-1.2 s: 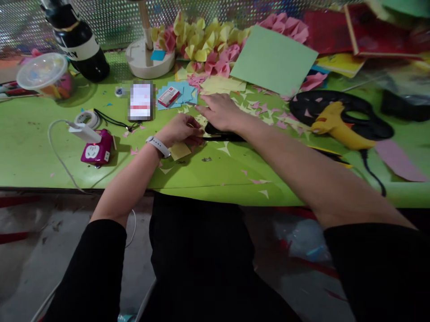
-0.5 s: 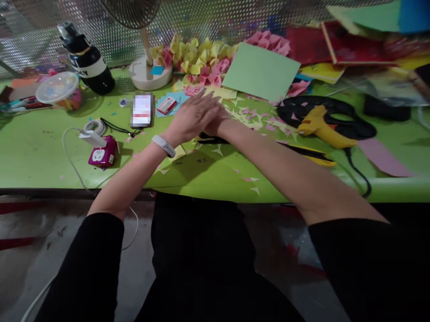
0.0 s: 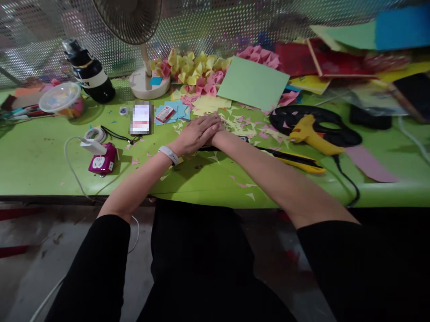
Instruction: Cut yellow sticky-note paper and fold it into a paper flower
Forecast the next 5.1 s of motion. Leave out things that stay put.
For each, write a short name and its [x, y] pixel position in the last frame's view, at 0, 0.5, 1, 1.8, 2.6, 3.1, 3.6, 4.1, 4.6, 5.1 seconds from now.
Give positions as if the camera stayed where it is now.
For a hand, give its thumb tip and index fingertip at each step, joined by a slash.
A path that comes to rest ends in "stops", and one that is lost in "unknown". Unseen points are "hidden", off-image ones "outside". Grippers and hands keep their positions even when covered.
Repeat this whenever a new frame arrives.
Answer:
black stapler: [222, 143] [223, 140] [221, 136] [236, 118] stops
yellow paper flower: [195, 137] [195, 137] [196, 141] [203, 130] [199, 126] [199, 126] [199, 127] [199, 127] [200, 133] [200, 129]
left hand: [217, 129]/[223, 123] [196, 146]/[196, 141] [193, 148]/[193, 145] [195, 133]/[195, 129] [197, 134]/[198, 123] [197, 135]/[198, 125] [197, 134]/[198, 126] [197, 135]/[198, 125] [199, 139]/[200, 129] [201, 128]/[196, 134]
right hand: [188, 133]/[190, 127] [206, 149]/[207, 137] [207, 140]/[202, 135] [209, 128]/[207, 127] [204, 128]/[207, 125] [204, 129]/[206, 126] [204, 129]/[206, 126] [204, 130]/[207, 126] [202, 139]/[204, 136] [196, 144]/[200, 141]

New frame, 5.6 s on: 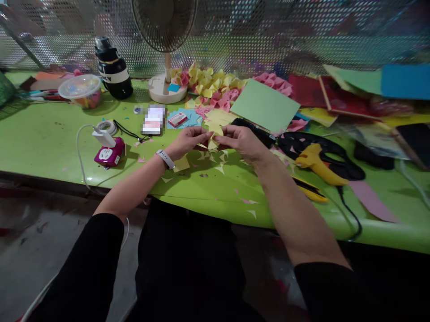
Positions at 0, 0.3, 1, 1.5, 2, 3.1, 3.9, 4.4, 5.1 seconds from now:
left hand: [213, 132]/[209, 139] [213, 128]/[206, 137] [214, 128]/[208, 136] [214, 129]/[208, 136] [215, 140]/[205, 141] [215, 145]/[206, 142] [204, 137]/[209, 126] stops
right hand: [210, 140]/[214, 139] [209, 140]/[213, 138] [211, 138]/[214, 137] [211, 136]/[216, 138] [211, 137]/[215, 140] [213, 141]/[213, 144] [211, 139]/[213, 137] [214, 133]/[217, 131] [215, 138]/[213, 135]

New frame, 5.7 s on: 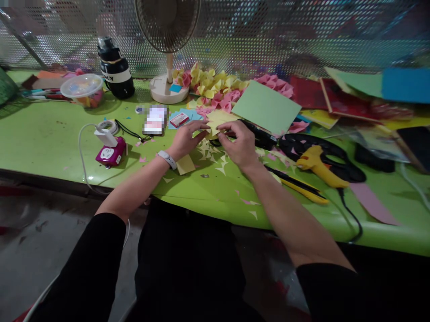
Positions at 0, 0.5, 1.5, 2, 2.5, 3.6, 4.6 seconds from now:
left hand: [207, 133]/[210, 130] [208, 137]/[211, 135] [209, 126]/[210, 134] [209, 124]/[208, 134] [211, 133]/[213, 135] [206, 132]/[211, 130] [206, 118]/[207, 133]
right hand: [219, 134]/[217, 132] [217, 138]/[213, 136] [221, 134]/[212, 133] [221, 132]/[213, 133] [217, 135]/[208, 133] [223, 132]/[217, 118] [215, 136]/[213, 136]

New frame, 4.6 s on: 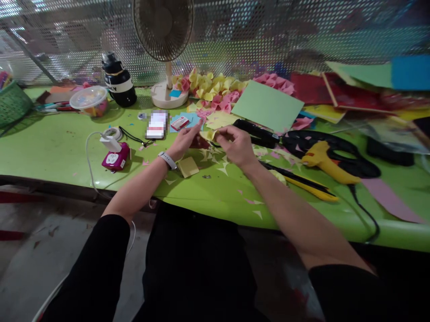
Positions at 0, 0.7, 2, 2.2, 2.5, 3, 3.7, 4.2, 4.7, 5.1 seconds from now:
yellow paper flower: [208, 135] [215, 129] [211, 127] [211, 127] [211, 127] [211, 136] [215, 140] [215, 142] [213, 147] [215, 147]
left hand: [205, 120]/[206, 135] [204, 129]/[209, 126] [204, 132]/[210, 130] [204, 132]/[210, 130] [204, 132]/[211, 130] [207, 136]/[212, 134] [204, 140]/[214, 137] [204, 141]/[214, 138] [206, 146]/[209, 146] [204, 151]/[210, 146]
right hand: [215, 137]/[213, 137] [218, 134]/[218, 135] [225, 129]/[221, 124] [224, 130]/[220, 126] [223, 131]/[219, 127] [219, 137]/[214, 133] [216, 138]/[216, 137] [222, 140]/[212, 137] [221, 146]/[209, 143] [225, 147]/[213, 144]

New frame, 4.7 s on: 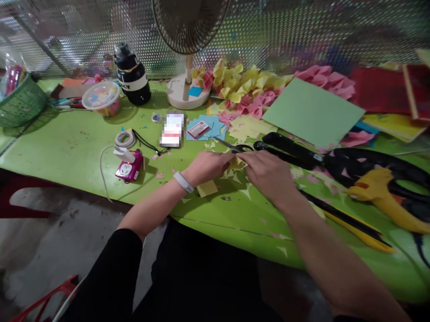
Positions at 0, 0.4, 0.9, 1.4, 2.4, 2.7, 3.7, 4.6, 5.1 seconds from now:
yellow paper flower: [236, 162] [238, 162] [240, 162] [241, 158] [241, 147] [242, 148] [244, 140] hidden hidden
left hand: [228, 161]/[231, 159] [225, 165]/[232, 159] [231, 166]/[233, 160] [231, 165]/[238, 155] [229, 150]/[236, 144] [233, 149]/[238, 144] [233, 144]/[234, 140] [228, 143]/[222, 145] [214, 146]/[209, 143]
right hand: [246, 163]/[232, 157] [251, 164]/[236, 158] [241, 167]/[231, 156] [237, 167]/[232, 148] [243, 152]/[240, 149] [239, 154]/[243, 145] [247, 152]/[251, 147] [290, 132]/[290, 128] [243, 155]/[244, 151]

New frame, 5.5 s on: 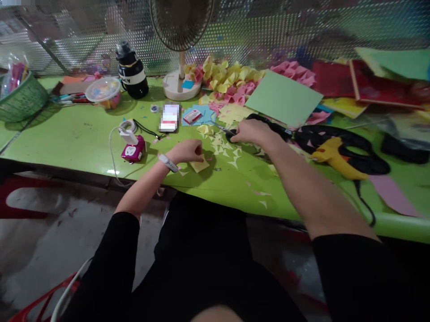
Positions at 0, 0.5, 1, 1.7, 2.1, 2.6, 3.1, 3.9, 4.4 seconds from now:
black-handled scissors: [228, 132] [242, 118] [229, 129] [229, 128] [225, 135] [242, 117] [246, 110] [227, 133] [226, 134]
folded yellow sticky-note square: [200, 164] [221, 130] [210, 120] [201, 116] [200, 115] [210, 131] [213, 133] [199, 116] [203, 119]
left hand: [202, 162]/[199, 157] [220, 130]/[216, 128] [211, 125]/[208, 122] [209, 120]/[207, 121] [210, 120]/[207, 119] [211, 129]/[210, 128] [214, 124]/[219, 128] [210, 119]/[210, 122] [213, 123]/[213, 126]
right hand: [230, 141]/[237, 139] [242, 130]/[244, 125] [226, 137]/[230, 135] [224, 140]/[231, 139] [221, 145]/[226, 144] [241, 122]/[237, 128] [242, 120]/[231, 125] [225, 144]/[230, 144] [223, 144]/[227, 145]

